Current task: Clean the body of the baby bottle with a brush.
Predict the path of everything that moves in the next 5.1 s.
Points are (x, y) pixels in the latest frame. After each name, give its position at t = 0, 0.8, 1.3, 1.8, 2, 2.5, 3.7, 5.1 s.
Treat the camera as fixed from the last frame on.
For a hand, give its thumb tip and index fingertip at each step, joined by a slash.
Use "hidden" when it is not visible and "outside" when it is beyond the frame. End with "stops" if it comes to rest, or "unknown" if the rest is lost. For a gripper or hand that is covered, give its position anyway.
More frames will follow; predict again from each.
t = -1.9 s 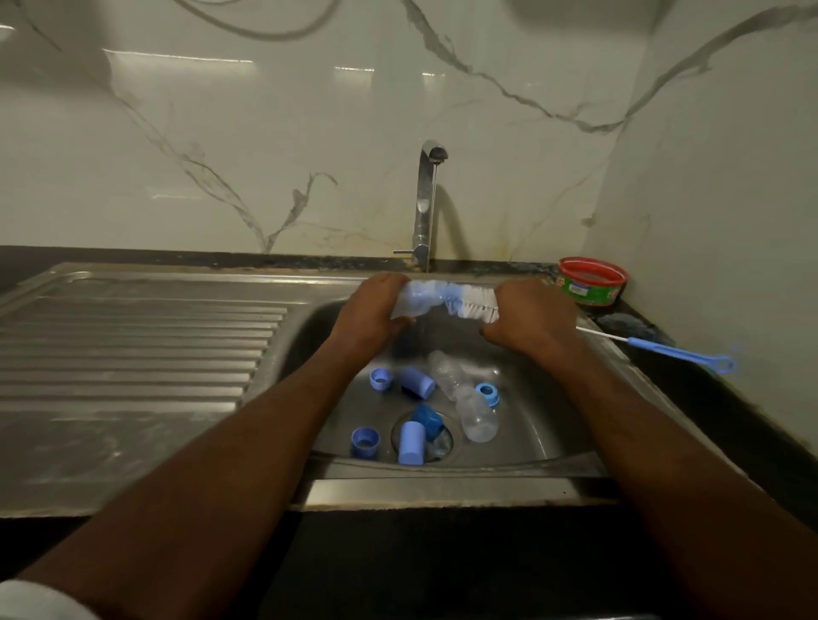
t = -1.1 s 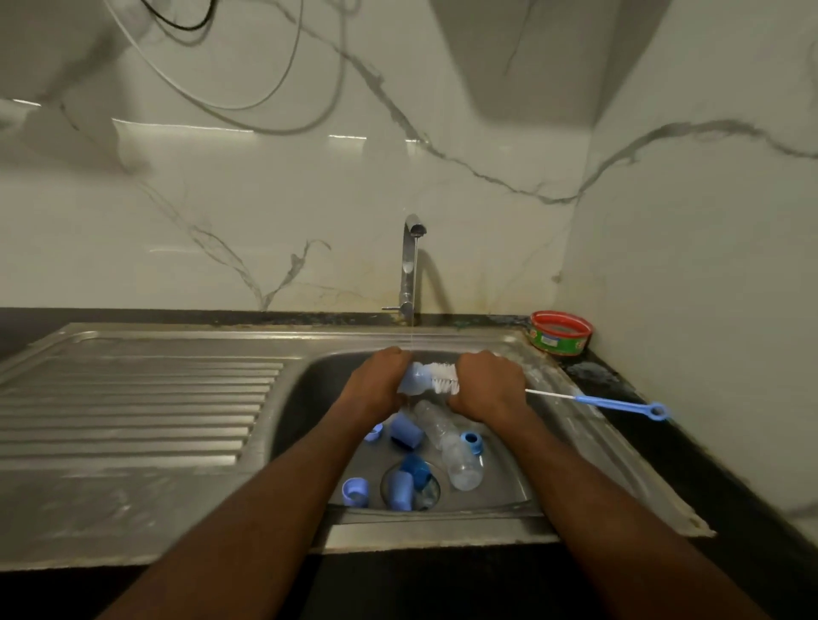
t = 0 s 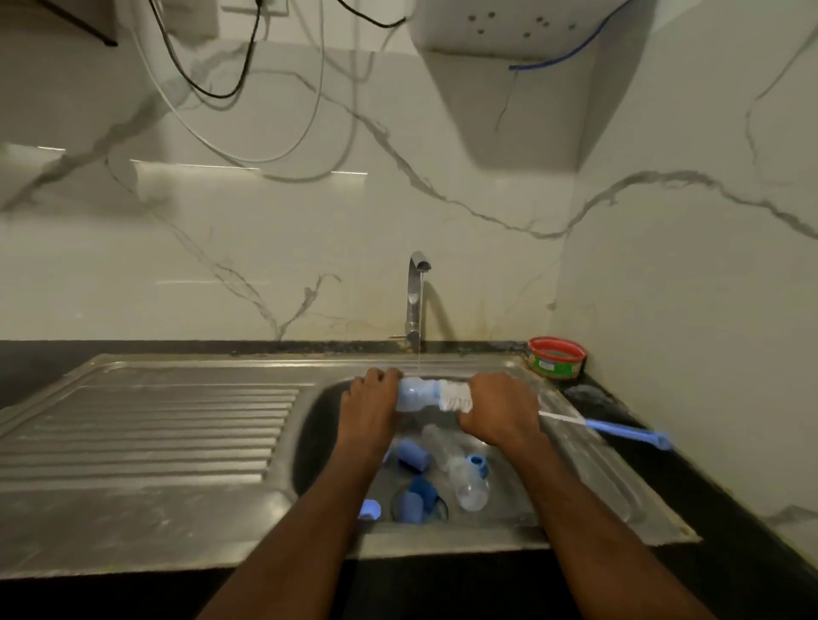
clear baby bottle: (412, 394) (414, 387) (404, 398) (415, 391) (402, 379) (405, 394) (408, 401) (397, 384)
left hand: (403, 408)/(394, 368) (409, 396)/(402, 359) (408, 411)/(399, 375) (419, 401)/(413, 364) (414, 397)/(401, 362) (414, 411)/(407, 371) (412, 419)/(412, 379) (403, 398)/(397, 362)
right hand: (461, 411)/(474, 393) (462, 410)/(478, 391) (449, 422)/(460, 403) (460, 411)/(473, 390) (463, 408)/(478, 386) (456, 417)/(467, 396) (448, 424)/(460, 399) (455, 411)/(467, 384)

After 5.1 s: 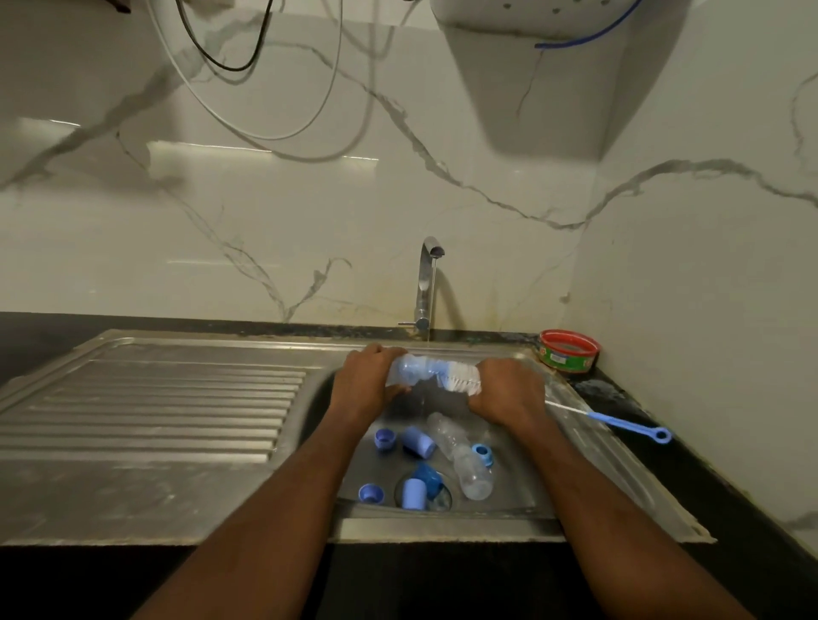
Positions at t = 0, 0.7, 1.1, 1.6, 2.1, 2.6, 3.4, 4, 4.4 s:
blue and white bottle brush: (548, 403) (543, 389) (537, 406) (548, 405) (550, 405) (561, 402) (551, 414) (567, 406) (547, 412)
clear baby bottle: (405, 371) (405, 366) (422, 373) (428, 377) (427, 379) (416, 370) (416, 380) (410, 368) (413, 383)
left hand: (411, 385)/(406, 348) (404, 380)/(397, 343) (421, 383)/(421, 344) (428, 392)/(428, 352) (431, 392)/(429, 352) (421, 385)/(412, 347) (423, 391)/(417, 354) (414, 386)/(408, 346) (414, 397)/(410, 359)
right hand: (464, 400)/(476, 374) (468, 390)/(476, 367) (457, 396)/(467, 379) (468, 398)/(478, 384) (465, 398)/(474, 379) (477, 394)/(489, 371) (469, 403)/(480, 385) (482, 396)/(493, 373) (444, 405)/(459, 381)

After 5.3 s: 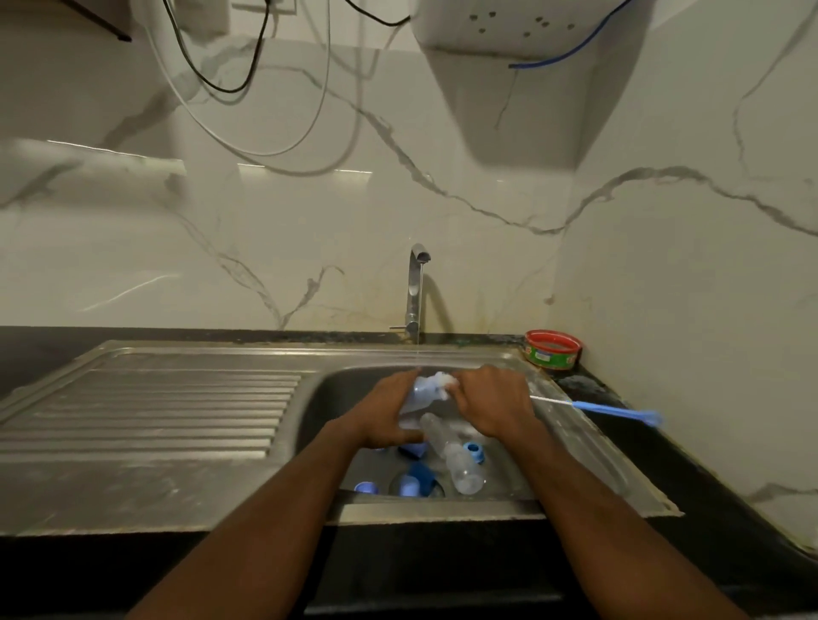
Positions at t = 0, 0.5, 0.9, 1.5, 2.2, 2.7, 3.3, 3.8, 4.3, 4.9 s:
blue and white bottle brush: (534, 398) (529, 396) (515, 403) (523, 395) (529, 396) (551, 412) (569, 404) (562, 418) (559, 415) (565, 425)
clear baby bottle: (418, 395) (416, 404) (396, 396) (404, 408) (417, 410) (406, 397) (389, 417) (412, 388) (413, 358) (413, 366)
left hand: (423, 436)/(419, 371) (422, 435)/(419, 375) (414, 416)/(400, 349) (413, 435)/(409, 352) (421, 443)/(421, 380) (398, 410)/(407, 372) (375, 411)/(381, 394) (424, 404)/(405, 374) (423, 368)/(407, 352) (425, 374)/(406, 354)
right hand: (450, 382)/(458, 380) (440, 387)/(448, 379) (420, 402)/(422, 392) (428, 400)/(437, 396) (438, 392)/(447, 382) (457, 393)/(473, 398) (480, 388)/(497, 385) (476, 392)/(491, 382) (474, 391)/(489, 389) (472, 400)/(489, 405)

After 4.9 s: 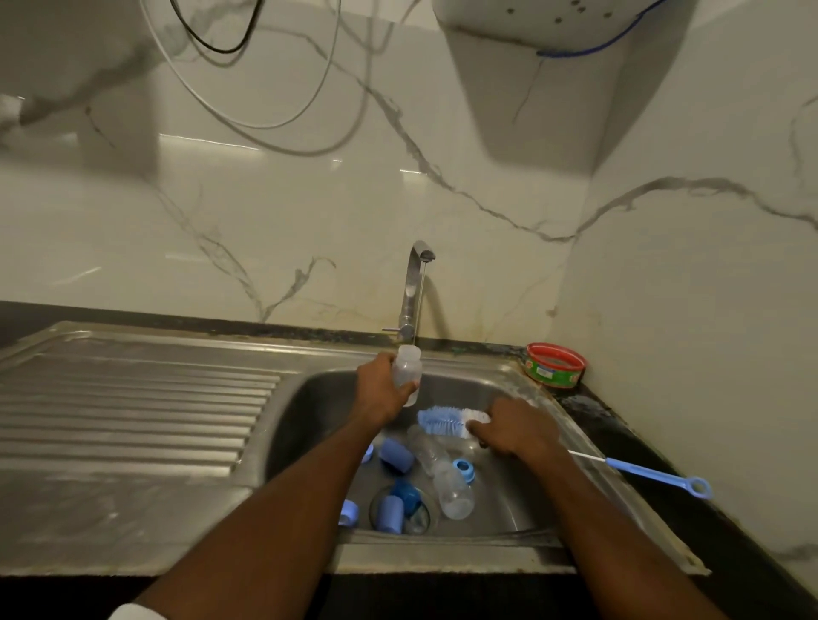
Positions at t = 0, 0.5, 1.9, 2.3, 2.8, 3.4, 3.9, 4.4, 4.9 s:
blue and white bottle brush: (571, 453) (570, 455) (570, 450) (561, 451) (540, 444) (542, 436) (560, 439) (563, 443) (561, 456)
clear baby bottle: (406, 375) (408, 379) (401, 384) (404, 374) (408, 390) (410, 387) (407, 389) (413, 391) (402, 377)
left hand: (419, 385)/(399, 361) (417, 388)/(400, 366) (404, 391)/(394, 383) (416, 381)/(390, 370) (420, 391)/(397, 374) (422, 392)/(402, 374) (400, 405)/(418, 359) (401, 400)/(418, 366) (412, 393)/(395, 372)
right hand: (470, 417)/(487, 424) (468, 421)/(483, 432) (461, 443)/(480, 446) (451, 447)/(470, 457) (445, 447)/(460, 441) (442, 447)/(464, 455) (455, 447)/(474, 454) (456, 449)/(474, 454) (468, 447)/(481, 446)

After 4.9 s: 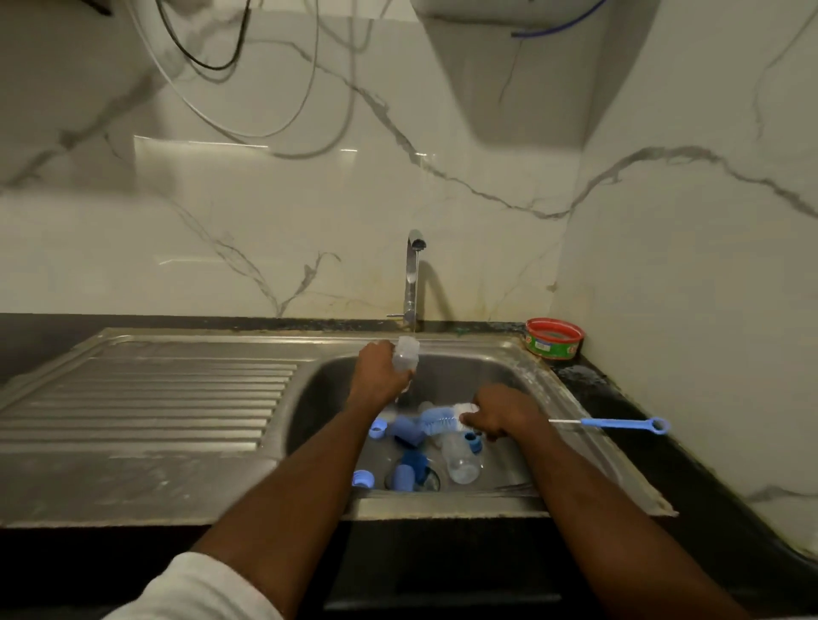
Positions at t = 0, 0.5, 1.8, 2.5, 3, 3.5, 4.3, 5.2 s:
blue and white bottle brush: (552, 421) (562, 420) (554, 420) (556, 420) (559, 420) (568, 419) (558, 403) (387, 384)
clear baby bottle: (404, 358) (406, 357) (411, 360) (409, 377) (410, 371) (412, 355) (408, 329) (199, 341)
left hand: (414, 372)/(397, 354) (414, 363)/(401, 352) (414, 356)/(399, 348) (413, 368)/(396, 359) (414, 372)/(398, 361) (421, 366)/(411, 335) (420, 342)/(399, 307) (213, 347)/(179, 311)
right hand: (466, 417)/(479, 417) (463, 402)/(479, 400) (453, 408)/(469, 410) (454, 410)/(470, 411) (458, 411)/(472, 411) (471, 406)/(485, 405) (470, 370)/(482, 366) (299, 355)/(306, 351)

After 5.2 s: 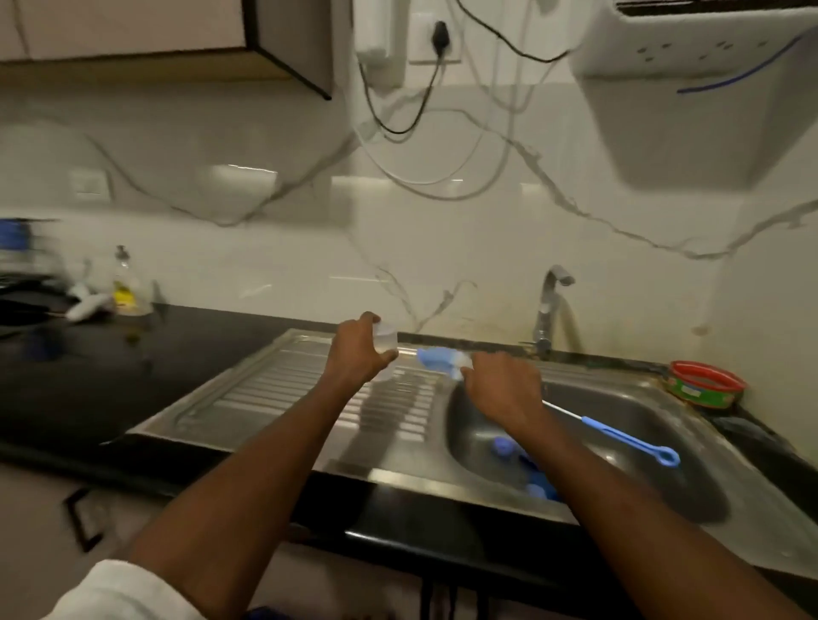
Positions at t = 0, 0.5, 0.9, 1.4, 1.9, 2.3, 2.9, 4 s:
blue and white bottle brush: (547, 404) (373, 390) (375, 395) (391, 397) (503, 394) (652, 443) (695, 458) (693, 457)
clear baby bottle: (385, 348) (229, 362) (231, 371) (231, 371) (229, 371) (229, 371) hidden hidden
left hand: (400, 354)/(375, 323) (240, 364)/(216, 337) (244, 375)/(219, 349) (251, 368)/(212, 337) (390, 342)/(378, 317) (506, 404)/(504, 378) (557, 456)/(554, 450) (580, 488)/(605, 465)
right hand: (471, 368)/(473, 366) (306, 366)/(311, 366) (309, 376)/(314, 376) (322, 372)/(330, 374) (426, 363)/(436, 361) (567, 409)/(576, 407) (618, 432)/(620, 436) (615, 423)/(620, 424)

